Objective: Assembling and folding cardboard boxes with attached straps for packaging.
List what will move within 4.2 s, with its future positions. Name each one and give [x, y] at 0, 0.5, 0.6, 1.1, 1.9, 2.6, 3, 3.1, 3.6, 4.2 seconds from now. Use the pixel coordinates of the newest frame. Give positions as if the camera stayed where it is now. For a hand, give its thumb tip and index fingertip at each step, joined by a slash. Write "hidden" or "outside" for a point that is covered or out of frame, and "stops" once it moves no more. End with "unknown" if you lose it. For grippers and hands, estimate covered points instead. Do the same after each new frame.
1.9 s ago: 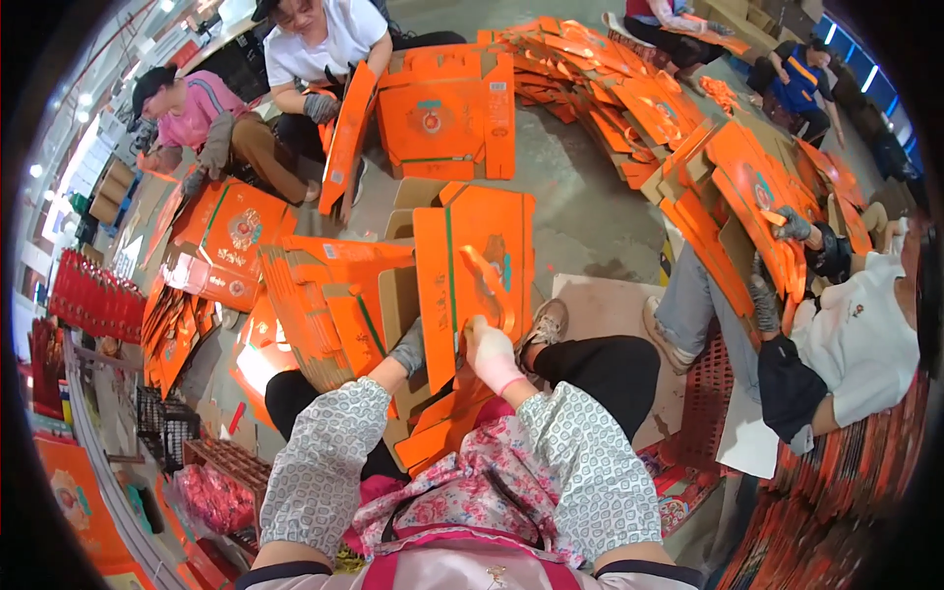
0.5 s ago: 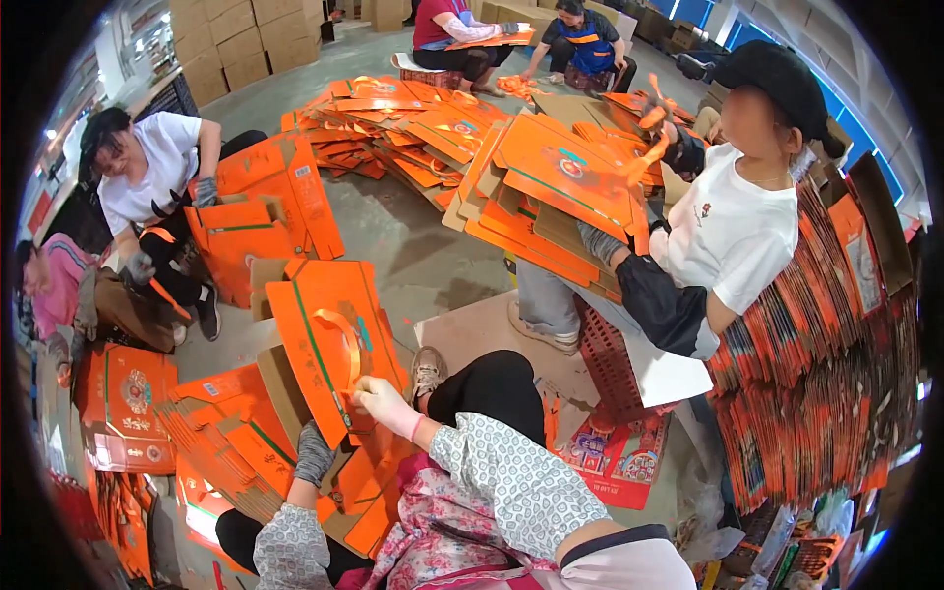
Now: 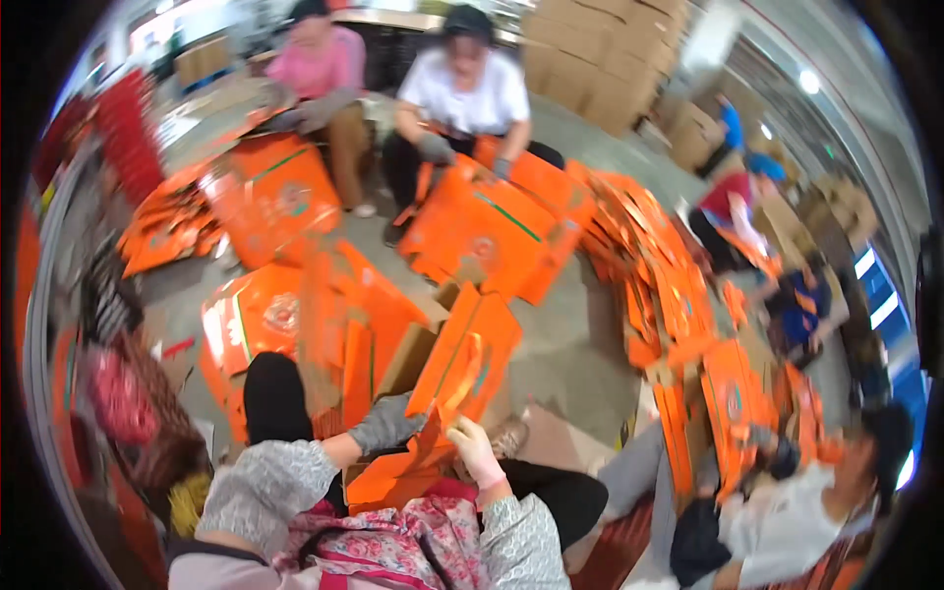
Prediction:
flat orange cardboard box: [465, 361] [264, 230] [177, 205] [183, 256] [278, 323] stops
stack of flat orange boxes: [354, 324] [354, 324] [354, 324] [354, 324] [364, 376] [416, 369] [410, 349] [407, 349] [441, 357] [461, 373]
orange ribbon strap: [469, 369] [284, 195] [205, 178] hidden hidden hidden hidden hidden hidden hidden
left hand: [427, 415]/[423, 401] [226, 317]/[231, 291] [173, 307]/[171, 286] [138, 319]/[120, 311] [313, 323]/[292, 299] [376, 356]/[372, 333] [394, 383]/[378, 345] [382, 401]/[368, 357] [406, 410]/[406, 368] [420, 413]/[405, 362]
right hand: [447, 431]/[448, 434] [464, 418]/[466, 407] [455, 423]/[457, 413] [446, 443]/[439, 438] [392, 498]/[393, 465] [366, 491]/[404, 462] [425, 484]/[432, 454] [410, 492]/[417, 457] [393, 483]/[426, 446] [471, 392]/[517, 376]

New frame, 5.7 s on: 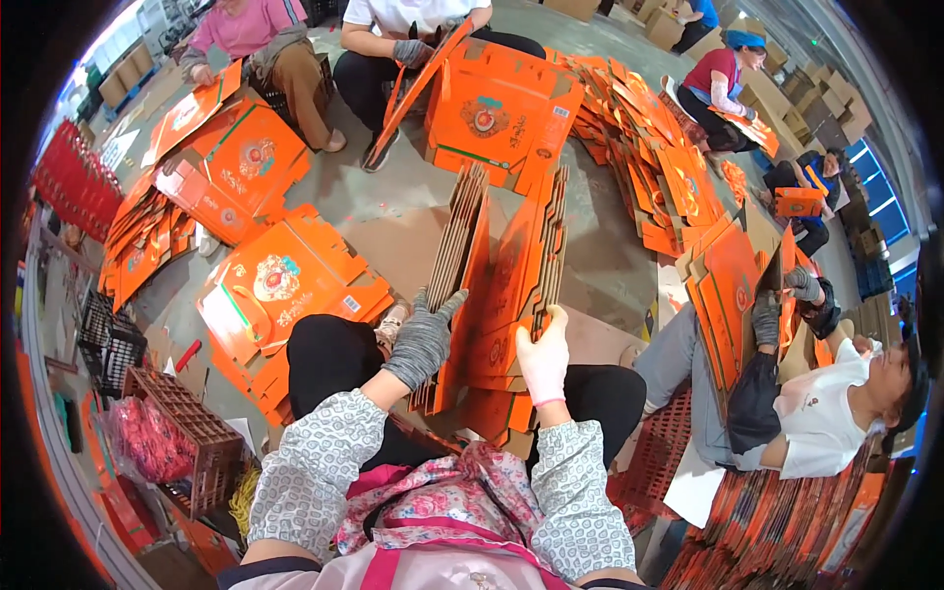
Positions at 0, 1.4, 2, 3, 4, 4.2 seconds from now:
stack of flat orange boxes: [487, 288] [471, 281] [492, 281] [467, 298] [389, 254] [366, 241]
left hand: [435, 332]/[459, 305] [473, 338]/[448, 318] [466, 341]/[478, 316] [433, 356]/[442, 326] [389, 342]/[381, 300] [380, 343]/[370, 301]
right hand: [527, 329]/[553, 307] [529, 329]/[531, 313] [505, 262]/[543, 247] [459, 343]/[475, 311] [584, 449]/[590, 458] [571, 435]/[572, 443]

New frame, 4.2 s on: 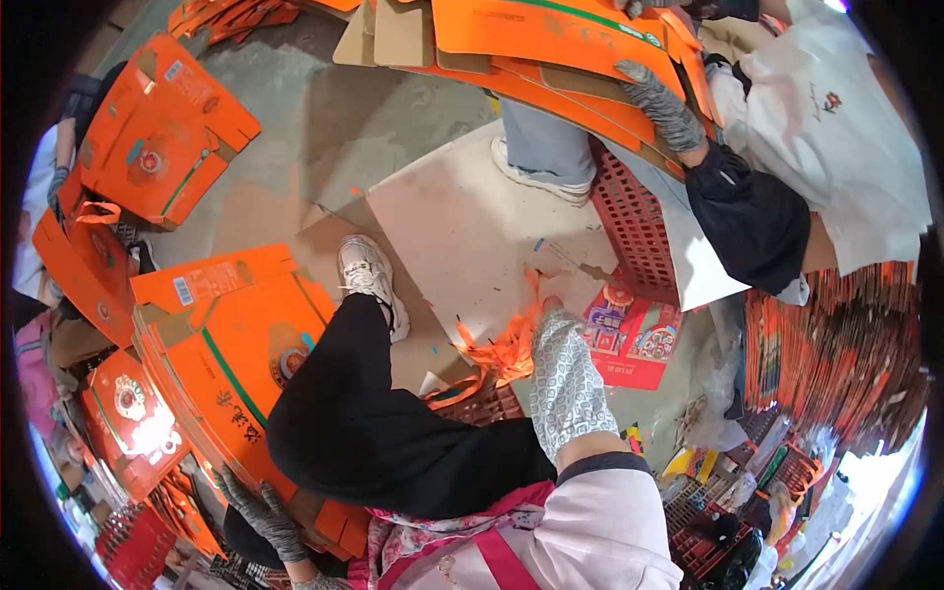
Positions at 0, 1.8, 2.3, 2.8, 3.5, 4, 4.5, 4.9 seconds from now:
flat orange cardboard box: [251, 361] [251, 361] [279, 421] [294, 386] [291, 387] [294, 383] [298, 369] [309, 363]
stack of flat orange boxes: [199, 383] [213, 446] [188, 437] [207, 477] stops
orange ribbon strap: hidden outside [305, 333] [291, 317] [267, 331] [264, 336] [276, 327] [294, 357]
left hand: [264, 476]/[228, 463] [274, 442]/[233, 426] [245, 398]/[217, 395] [205, 340]/[224, 325] [226, 340]/[240, 336] [229, 337]/[242, 330] [242, 334]/[253, 333] [244, 327]/[259, 325]

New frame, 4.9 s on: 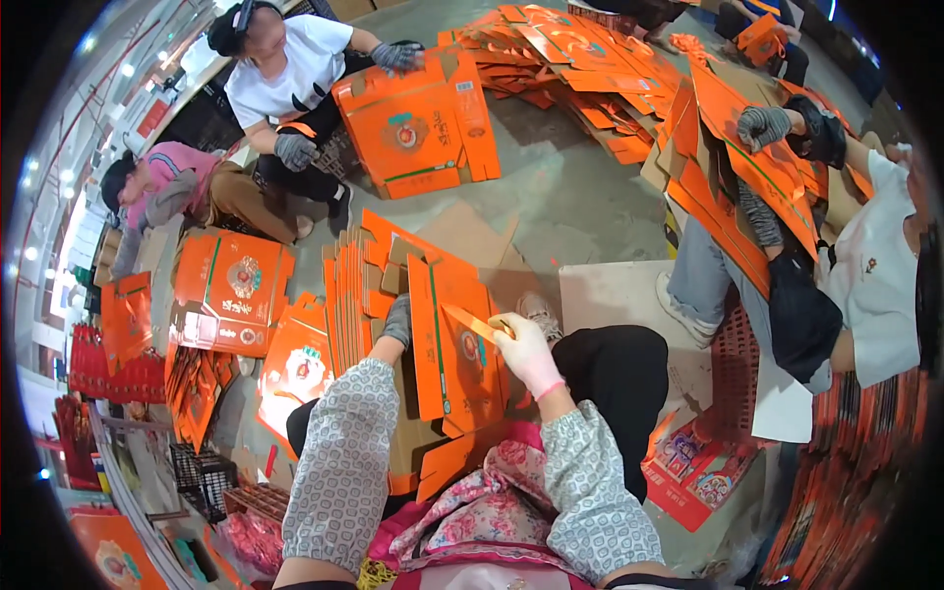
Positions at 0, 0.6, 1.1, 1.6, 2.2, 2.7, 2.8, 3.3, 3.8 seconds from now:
flat orange cardboard box: [457, 347] [460, 348] [435, 351] [443, 358] [444, 352] [446, 350] stops
orange ribbon strap: [475, 323] [538, 329] [466, 330] [463, 346] [464, 342] [465, 343] [466, 341] [461, 341] [470, 341]
left hand: [416, 294]/[426, 301] [411, 295]/[419, 300] [408, 360]/[415, 359] [410, 368]/[419, 372] [415, 366]/[425, 370] [427, 373]/[435, 374] [426, 369]/[434, 371] [423, 365]/[430, 372] [416, 367]/[424, 365]
right hand: [499, 333]/[495, 322] [612, 348]/[598, 341] [512, 337]/[505, 338] [450, 387]/[452, 391] [448, 381]/[450, 378] [452, 383]/[455, 379] [452, 383]/[457, 377] [455, 386]/[460, 381] [475, 366]/[477, 375]

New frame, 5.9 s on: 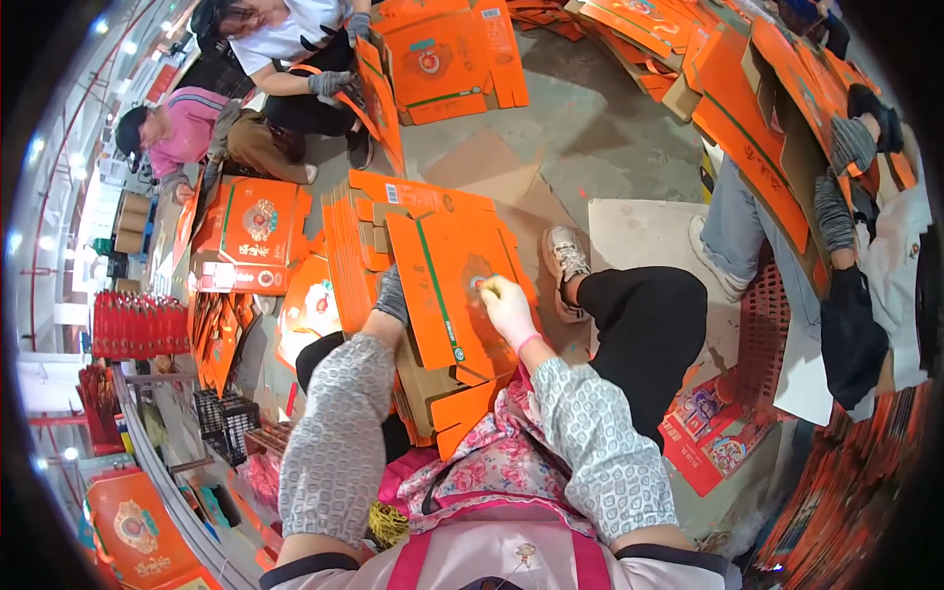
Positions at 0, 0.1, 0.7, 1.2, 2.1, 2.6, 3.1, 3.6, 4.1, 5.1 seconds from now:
flat orange cardboard box: [457, 288] [463, 291] [458, 295] [456, 291] [462, 293] [478, 297] [470, 297] [460, 298] [468, 292] [474, 283]
orange ribbon strap: [481, 286] [473, 279] [454, 262] [442, 250] [458, 263] [513, 253] [487, 269] stops
left hand: [422, 281]/[423, 277] [418, 263]/[432, 264] [414, 271]/[428, 271] [414, 268]/[430, 269] [419, 251]/[432, 253] [430, 269]/[441, 275] [449, 315]/[460, 318] [447, 318]/[458, 324] [452, 316]/[463, 321] [473, 308]/[479, 311]
right hand: [486, 290]/[483, 293] [475, 281]/[475, 282] [455, 263]/[455, 262] [446, 256]/[448, 255] [462, 265]/[464, 259] [582, 247]/[574, 234] [530, 285]/[521, 281] [485, 332]/[485, 330] [483, 336]/[479, 329] [491, 327]/[492, 317]

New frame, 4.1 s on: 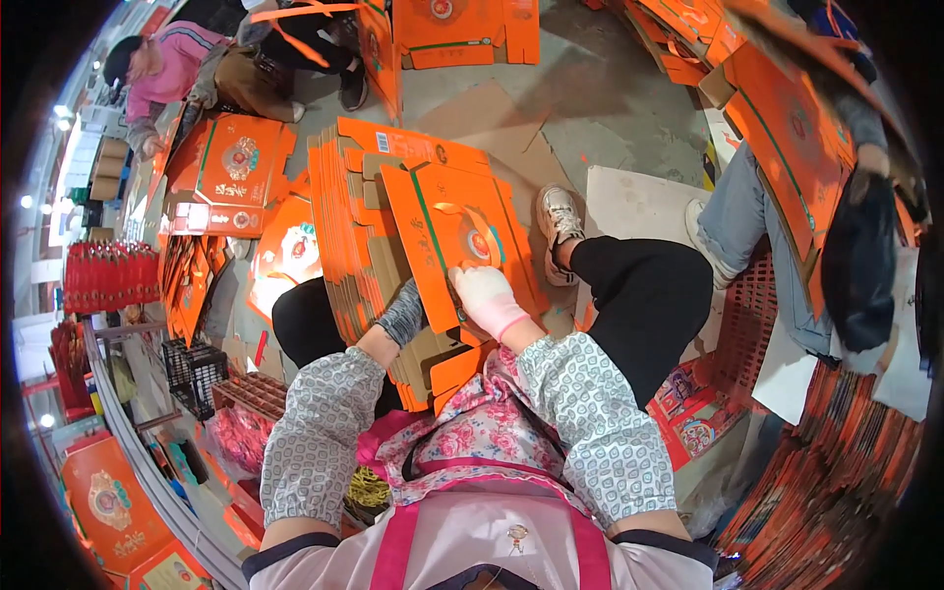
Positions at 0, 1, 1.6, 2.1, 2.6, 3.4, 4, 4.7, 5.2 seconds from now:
flat orange cardboard box: [457, 243] [464, 233] [450, 220] [182, 248] [199, 262] [324, 239] stops
orange ribbon strap: [481, 229] [477, 227] [467, 213] [188, 183] [184, 253] hidden hidden hidden hidden
bunch of orange ribbon straps: hidden hidden hidden hidden hidden [609, 355] [624, 352] [624, 354] [630, 366]
left hand: [434, 268]/[446, 274] [458, 260]/[464, 264] [468, 288]/[467, 277] [185, 320]/[181, 301] [190, 330]/[190, 325] [278, 274]/[267, 252] [265, 277]/[258, 265] [277, 275]/[273, 262] [278, 274]/[277, 262]
right hand: [467, 291]/[464, 283] [476, 282]/[477, 271] [484, 277]/[484, 284] [527, 258]/[517, 244] [604, 270]/[592, 263] [641, 331]/[639, 337] [574, 323]/[585, 322] [587, 326]/[590, 330] [589, 320]/[594, 323]

